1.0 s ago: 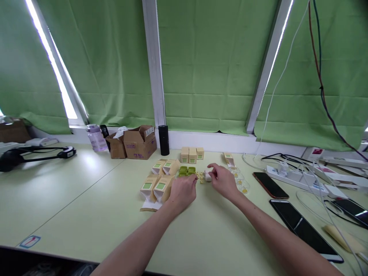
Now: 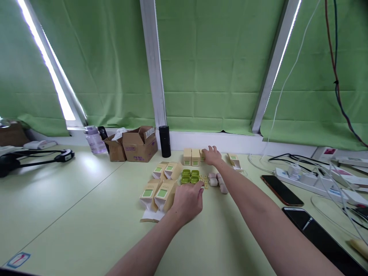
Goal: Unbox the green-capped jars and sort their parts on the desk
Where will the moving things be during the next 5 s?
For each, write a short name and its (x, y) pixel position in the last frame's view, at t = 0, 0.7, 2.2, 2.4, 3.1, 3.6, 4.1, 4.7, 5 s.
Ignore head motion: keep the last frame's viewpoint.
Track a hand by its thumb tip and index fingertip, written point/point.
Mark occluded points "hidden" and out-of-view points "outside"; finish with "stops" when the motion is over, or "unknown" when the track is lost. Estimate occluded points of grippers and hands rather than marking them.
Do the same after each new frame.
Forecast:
small tan cardboard box with green label: (204, 156) (211, 190) (214, 201) (214, 201) (216, 200) (218, 195) (221, 194) stops
left hand: (200, 190)/(202, 189) (197, 182)/(201, 176) (199, 189)/(206, 184) (199, 190)/(206, 184) (208, 203)/(208, 181) (217, 201)/(212, 185) (215, 197)/(220, 190) (217, 198)/(219, 188) (219, 200)/(219, 187)
right hand: (206, 159)/(203, 150) (210, 191)/(214, 167) (225, 196)/(220, 187) (226, 195)/(221, 187) (227, 191)/(223, 184) (227, 190)/(225, 181) (223, 200)/(228, 183) (224, 198)/(227, 184) (224, 195)/(226, 182)

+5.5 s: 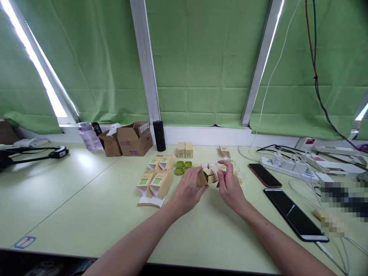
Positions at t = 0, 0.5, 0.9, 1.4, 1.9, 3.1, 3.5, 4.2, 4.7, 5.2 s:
small tan cardboard box with green label: (206, 177) (206, 177) (205, 175) (201, 174) (201, 174) (201, 170) (191, 161) (193, 163) (198, 170) (208, 166)
green jar cap: hidden (204, 177) (204, 177) (203, 175) (204, 175) (218, 171) (213, 177) (206, 188) stops
small clear jar: hidden hidden hidden hidden hidden (213, 175) (209, 184) (206, 195) stops
left hand: (206, 186)/(205, 170) (204, 184)/(207, 169) (202, 183)/(205, 165) (200, 182)/(202, 164) (199, 182)/(203, 166) (196, 176)/(198, 160) (191, 167)/(184, 153) (186, 161)/(191, 163) (192, 165)/(197, 164) (197, 172)/(198, 160)
right hand: (219, 171)/(217, 164) (225, 172)/(217, 165) (221, 175)/(211, 169) (215, 178)/(208, 171) (212, 181)/(208, 175) (222, 167)/(222, 170) (213, 172)/(215, 176) (209, 185)/(208, 187) (207, 178)/(204, 173) (212, 172)/(209, 171)

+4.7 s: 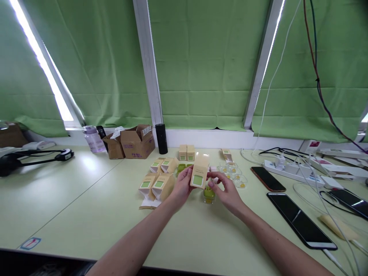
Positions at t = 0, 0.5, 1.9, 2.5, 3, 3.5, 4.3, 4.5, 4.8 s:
small tan cardboard box with green label: (200, 173) (210, 169) (208, 170) (210, 169) (211, 169) (210, 170) (212, 177) stops
left hand: (194, 168)/(199, 167) (199, 175)/(200, 163) (205, 181)/(203, 168) (202, 185)/(203, 168) (202, 179)/(204, 169) (207, 181)/(203, 169) (205, 178)/(206, 172) (207, 178)/(205, 182) (208, 180)/(203, 185)
right hand: (209, 181)/(206, 177) (214, 175)/(211, 174) (210, 177)/(210, 173) (213, 175)/(210, 173) (215, 172)/(213, 175) (213, 174)/(208, 178) stops

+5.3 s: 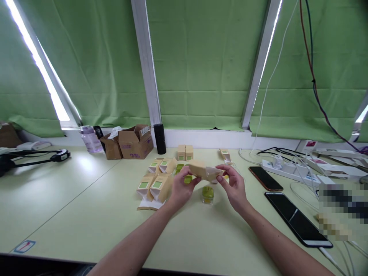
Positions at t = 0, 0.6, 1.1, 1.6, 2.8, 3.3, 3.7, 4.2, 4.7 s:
small tan cardboard box with green label: (205, 172) (206, 178) (193, 162) (204, 152) (213, 153) stops
left hand: (200, 177)/(199, 176) (190, 174)/(194, 176) (192, 167)/(187, 170) (190, 165)/(189, 167) (194, 167)/(193, 170) stops
right hand: (217, 175)/(217, 169) (218, 175)/(218, 167) (207, 180)/(206, 175) (211, 157)/(211, 162) (216, 157)/(213, 158) (214, 156)/(214, 154) (219, 156)/(219, 158) (219, 155)/(217, 156) (222, 152)/(219, 151)

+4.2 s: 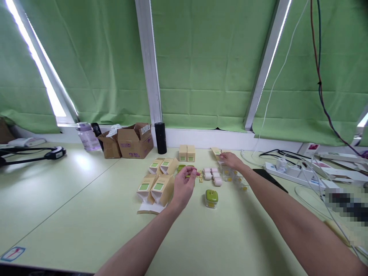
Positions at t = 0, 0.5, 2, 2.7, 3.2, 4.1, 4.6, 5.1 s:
green jar cap: (212, 195) (212, 195) (213, 179) (212, 180) (210, 181) (209, 184) stops
small clear jar: (212, 204) (212, 204) (215, 186) (215, 185) (214, 182) stops
left hand: (197, 169)/(197, 171) (198, 170)/(197, 172) (205, 176)/(207, 180) (204, 178)/(207, 177) (206, 178)/(205, 176) (204, 181)/(206, 184) (203, 182)/(206, 183) (201, 181)/(204, 181)
right hand: (222, 156)/(220, 157) (225, 153)/(222, 152) (221, 177)/(213, 179) (219, 183)/(216, 173) (212, 188)/(218, 170) (210, 193)/(212, 173) stops

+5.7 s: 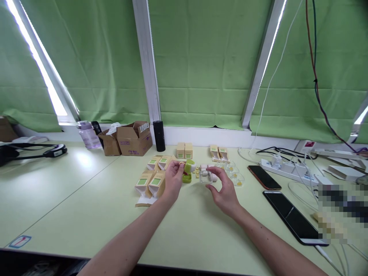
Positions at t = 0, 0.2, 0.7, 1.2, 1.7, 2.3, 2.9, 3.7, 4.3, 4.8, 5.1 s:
green jar cap: (187, 168) (187, 167) (188, 169) (189, 170) (191, 171) (198, 179) (208, 172) (203, 177) stops
small clear jar: (206, 177) (214, 169) (229, 175) (228, 178) (226, 179) (228, 179) (229, 178) hidden hidden hidden hidden
pinkish-white jar insert: (193, 169) (192, 168) (193, 170) (194, 170) (196, 172) (202, 182) (204, 180) stops
left hand: (186, 162)/(183, 166) (184, 162)/(182, 166) (187, 163)/(184, 167) (189, 164)/(185, 168) (191, 167)/(187, 171) (199, 174)/(194, 178) (192, 167)/(191, 176) (201, 176)/(201, 170) (205, 178)/(203, 171) (204, 181)/(206, 173) (203, 180)/(207, 174)
right hand: (208, 184)/(209, 170) (215, 175)/(214, 174) (232, 175)/(230, 177) (234, 180)/(232, 182) (228, 174)/(225, 170) (208, 183)/(199, 179) (214, 173)/(208, 173) (206, 181)/(206, 175) (208, 182)/(208, 168) (206, 183)/(202, 173) (207, 182)/(203, 173)

